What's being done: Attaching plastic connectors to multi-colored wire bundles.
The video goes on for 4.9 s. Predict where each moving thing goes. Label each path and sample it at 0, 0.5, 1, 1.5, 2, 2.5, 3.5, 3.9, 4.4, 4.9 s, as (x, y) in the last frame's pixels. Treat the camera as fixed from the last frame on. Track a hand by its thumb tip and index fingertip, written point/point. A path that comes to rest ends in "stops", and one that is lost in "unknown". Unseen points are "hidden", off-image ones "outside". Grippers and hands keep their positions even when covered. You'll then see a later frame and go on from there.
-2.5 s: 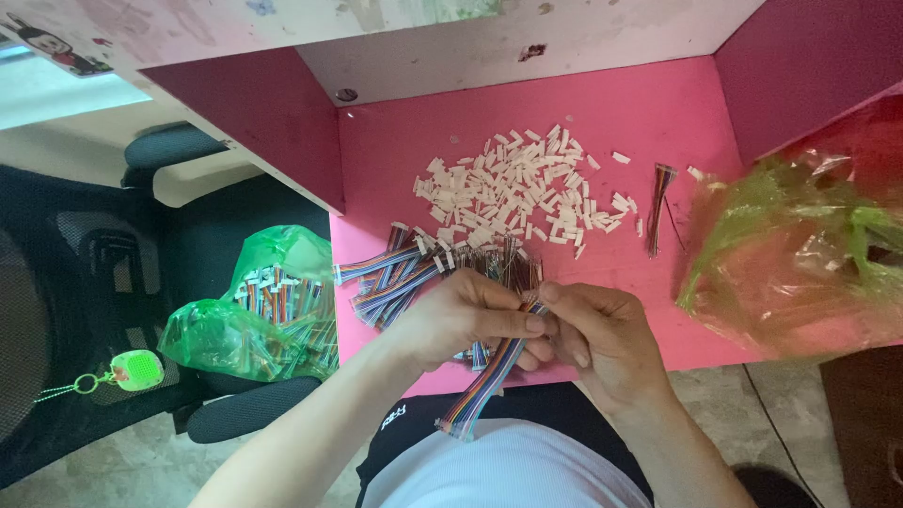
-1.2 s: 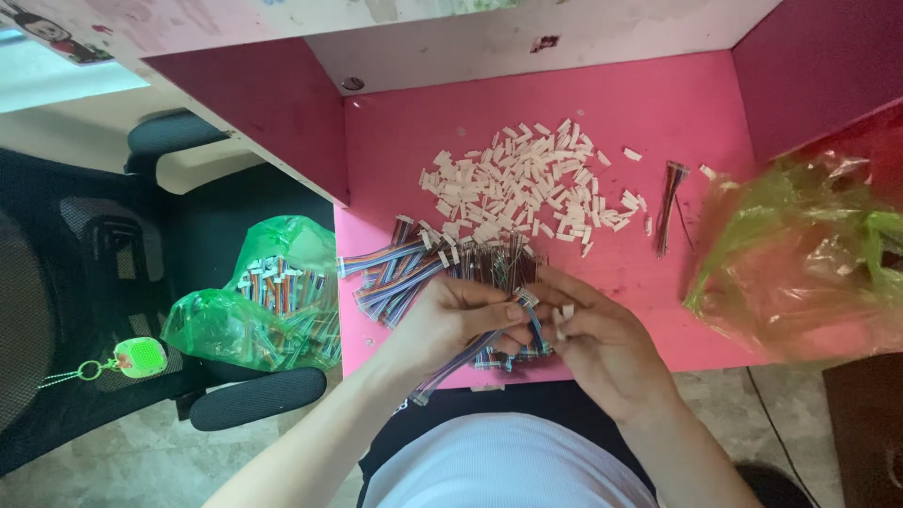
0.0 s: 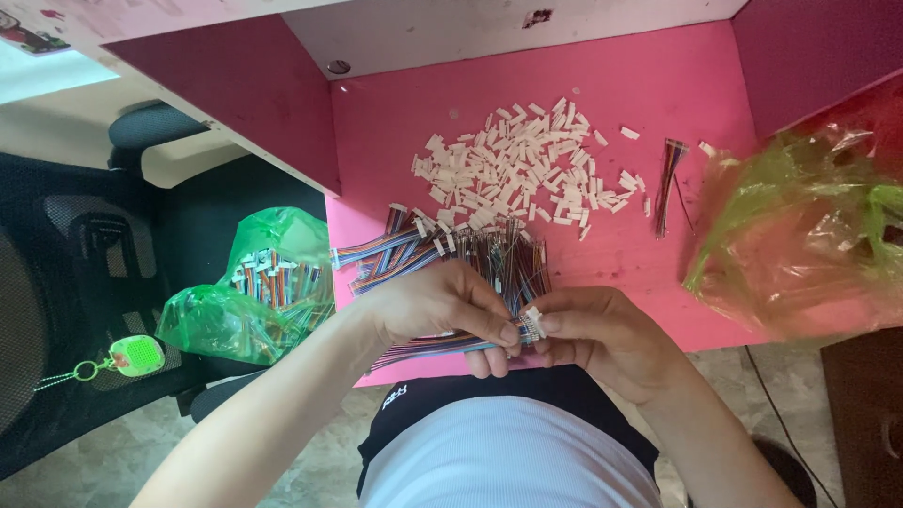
multi-colored wire bundle: hidden hidden hidden hidden hidden hidden hidden (389, 258) (378, 219) (378, 219)
white plastic connector: (533, 322) (533, 320) (536, 324) (526, 312) (523, 308) (526, 308) (522, 304) (476, 254) (418, 190) (418, 190)
left hand: (510, 336)/(512, 348) (514, 338)/(508, 351) (515, 338)/(513, 349) (513, 332)/(508, 346) (512, 322)/(507, 336) (513, 320)/(502, 341) (504, 319)/(484, 318) (428, 250)/(424, 253) (476, 347)/(488, 326) (517, 357)/(517, 335)
right hand: (555, 322)/(533, 315) (552, 320)/(533, 315) (550, 323)/(535, 320) (536, 324)/(527, 316) (531, 319)/(524, 315) (526, 323)/(520, 310) (524, 307)/(514, 299) (554, 287)/(541, 280) (522, 325)/(521, 334) (552, 349)/(539, 365)

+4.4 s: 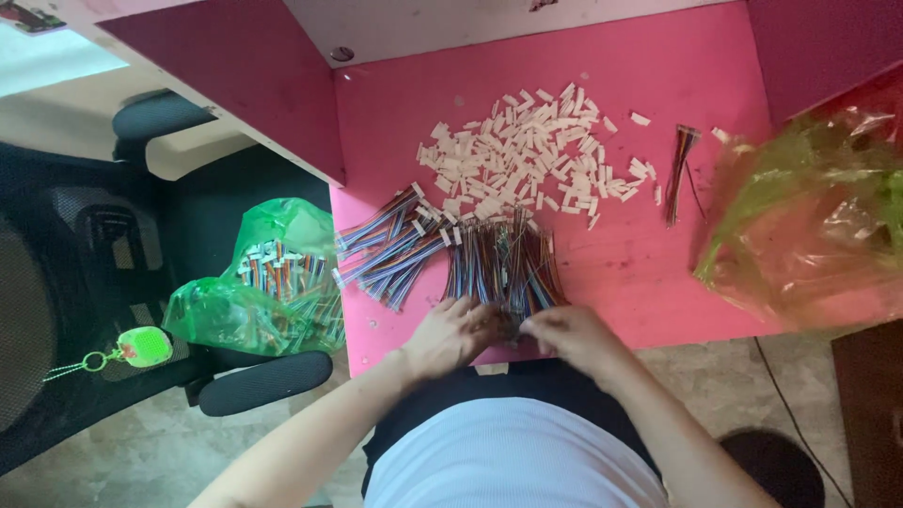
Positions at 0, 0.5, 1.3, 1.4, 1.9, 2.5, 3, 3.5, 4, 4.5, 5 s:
multi-colored wire bundle: hidden (531, 313) (548, 268) (535, 252) (519, 262) (510, 341) (506, 345) (498, 339) (487, 331) (474, 354) (462, 347)
white plastic connector: hidden hidden hidden hidden hidden hidden hidden hidden (580, 307) (568, 316) (555, 324)
left hand: (484, 343)/(496, 322) (526, 354)/(526, 333) (547, 318)/(566, 317) (556, 322)/(572, 313) (516, 250)/(537, 255) (557, 294)/(564, 299) (555, 296)/(564, 304) (543, 292)/(553, 297) (528, 290)/(539, 302) (530, 332)/(538, 344) (529, 340)/(529, 353)
right hand: (531, 322)/(529, 331) (562, 347)/(548, 363) (561, 340)/(554, 350) (559, 337)/(552, 342) (540, 338)/(539, 352) (603, 257)/(603, 314) (586, 266)/(574, 299) (577, 264)/(548, 284) (581, 292)/(557, 252) (561, 315)/(543, 314) (571, 316)/(543, 307)

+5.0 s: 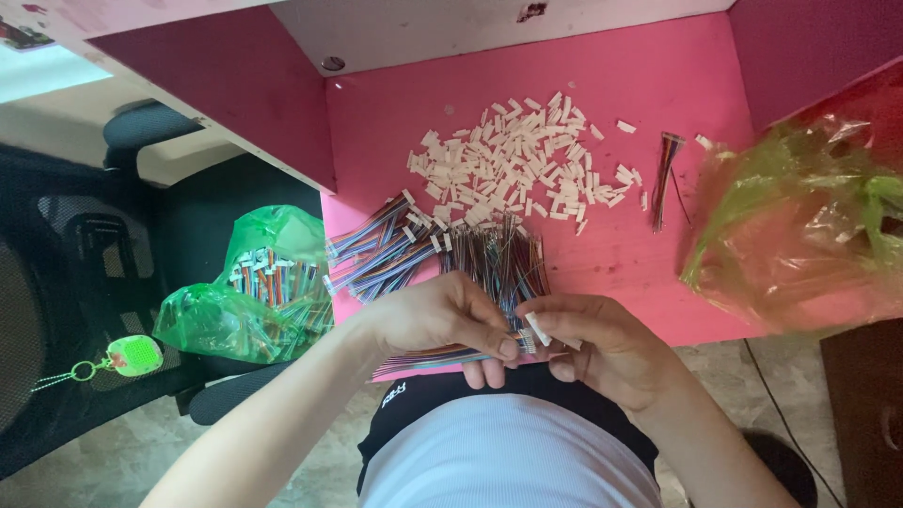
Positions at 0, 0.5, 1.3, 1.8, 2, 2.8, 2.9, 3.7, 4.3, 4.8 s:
multi-colored wire bundle: (444, 354) (447, 351) (455, 347) (458, 344) (458, 344) (462, 343) (467, 343) (503, 311) (381, 237) (373, 220)
white plastic connector: (538, 329) (533, 327) (538, 326) (541, 325) (545, 322) (540, 308) (545, 306) (545, 304) (413, 195) (410, 193)
left hand: (511, 345)/(511, 358) (512, 338)/(512, 354) (517, 334)/(517, 350) (517, 334)/(516, 348) (520, 336)/(517, 349) (528, 325)/(519, 342) (528, 322)/(519, 339) (516, 321)/(500, 335) (424, 239)/(411, 238) (475, 330)/(471, 316)
right hand: (552, 320)/(525, 312) (555, 325)/(528, 309) (556, 323)/(529, 305) (555, 319)/(536, 315) (558, 322)/(537, 311) (540, 319)/(531, 314) (543, 313)/(532, 305) (540, 308)/(531, 299) (577, 278)/(564, 279) (518, 305)/(502, 321)

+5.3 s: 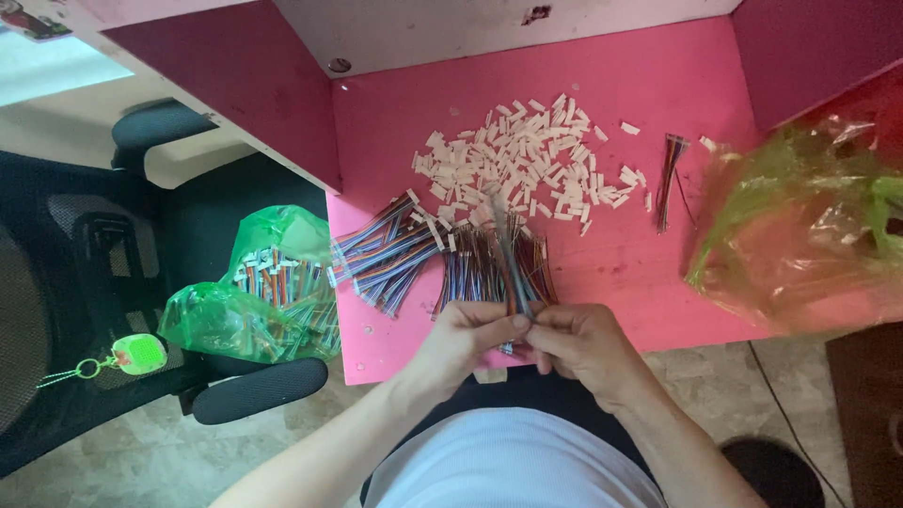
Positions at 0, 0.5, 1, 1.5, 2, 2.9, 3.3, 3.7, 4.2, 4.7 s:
multi-colored wire bundle: (511, 265) (490, 337) (500, 348) (502, 345) (484, 328) (468, 364) (462, 355) (460, 353) (458, 349) (459, 342)
white plastic connector: hidden hidden hidden hidden (589, 301) (552, 323) stops
left hand: (524, 319)/(542, 331) (525, 279)/(533, 293) (542, 304)/(551, 311) (549, 297)/(556, 309) (527, 280)/(539, 290) (536, 352)/(537, 366) (529, 341)/(531, 356) (533, 346)/(529, 359) (532, 339)/(529, 353) (533, 330)/(531, 347)
right hand: (530, 332)/(538, 349) (553, 316)/(535, 319) (565, 266)/(568, 306) (571, 262)/(558, 301) (603, 276)/(573, 244) (561, 339)/(531, 291) (576, 330)/(551, 326) (573, 321)/(549, 319) (575, 324)/(552, 312) (579, 318)/(553, 305)

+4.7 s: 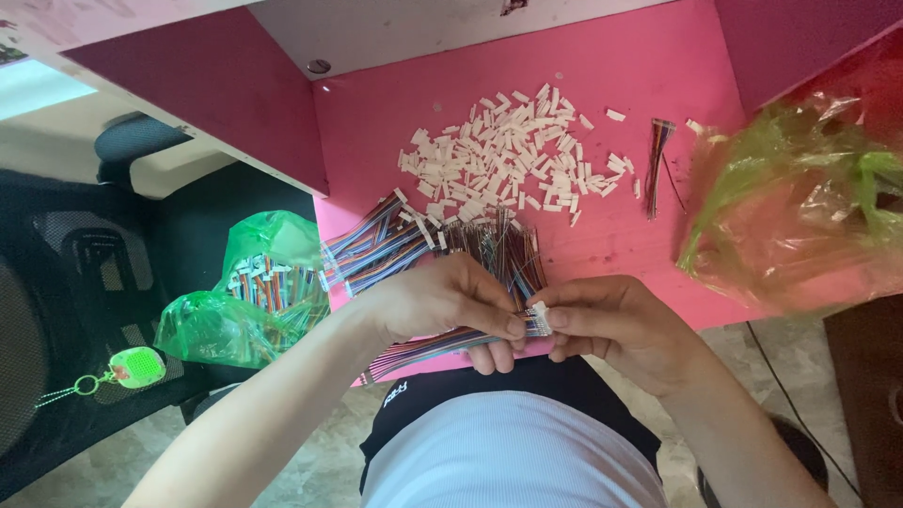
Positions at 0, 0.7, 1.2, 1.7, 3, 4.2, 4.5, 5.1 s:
multi-colored wire bundle: (444, 343) (445, 344) (444, 339) (442, 345) (376, 232) (383, 210) hidden hidden
multi-colored wire bundle: hidden hidden hidden hidden hidden hidden (423, 175) (456, 193)
white plastic connector: (540, 317) (544, 319) (540, 314) (530, 303) (411, 199) (420, 176) hidden hidden
handful of white plastic connectors: hidden hidden hidden (608, 183) (608, 183) (649, 128) (610, 155) (516, 279)
left hand: (518, 327)/(518, 344) (520, 330)/(522, 344) (521, 324)/(523, 339) (523, 322)/(519, 341) (408, 241)/(403, 242) (446, 273)/(444, 260) (389, 225)/(384, 207) (448, 262)/(453, 244)
right hand: (565, 312)/(540, 300) (566, 313)/(541, 301) (559, 310)/(540, 299) (538, 314)/(528, 303) (605, 213)/(614, 200) (668, 105)/(665, 98) (610, 107)/(609, 111) (468, 258)/(486, 280)

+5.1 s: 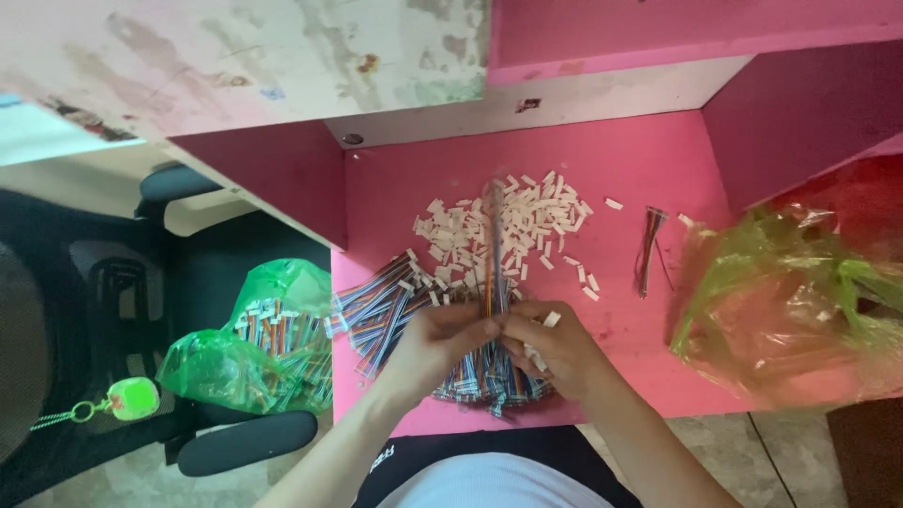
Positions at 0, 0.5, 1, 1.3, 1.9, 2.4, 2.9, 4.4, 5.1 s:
multi-colored wire bundle: (495, 261) (474, 305) (487, 363) (484, 377) (473, 376) (472, 382) (461, 384) (455, 362) (436, 368)
handful of white plastic connectors: (540, 343) (539, 364) (577, 343) (572, 350) (558, 357) (553, 362) (558, 365) (555, 378) (569, 375)
left hand: (483, 320)/(486, 304) (465, 259)/(485, 265) (524, 329)/(530, 338) (522, 335)/(533, 342) (508, 329)/(519, 341) (508, 350)/(520, 358) (500, 354)/(512, 358) (499, 351)/(505, 358) (497, 359)/(496, 372)
right hand: (499, 319)/(513, 340) (495, 376)/(495, 392) (550, 290)/(555, 329) (539, 296)/(536, 329) (538, 302)/(509, 316) (538, 328)/(511, 325) (534, 342)/(525, 332) (525, 340)/(509, 339) (538, 348)/(519, 340)

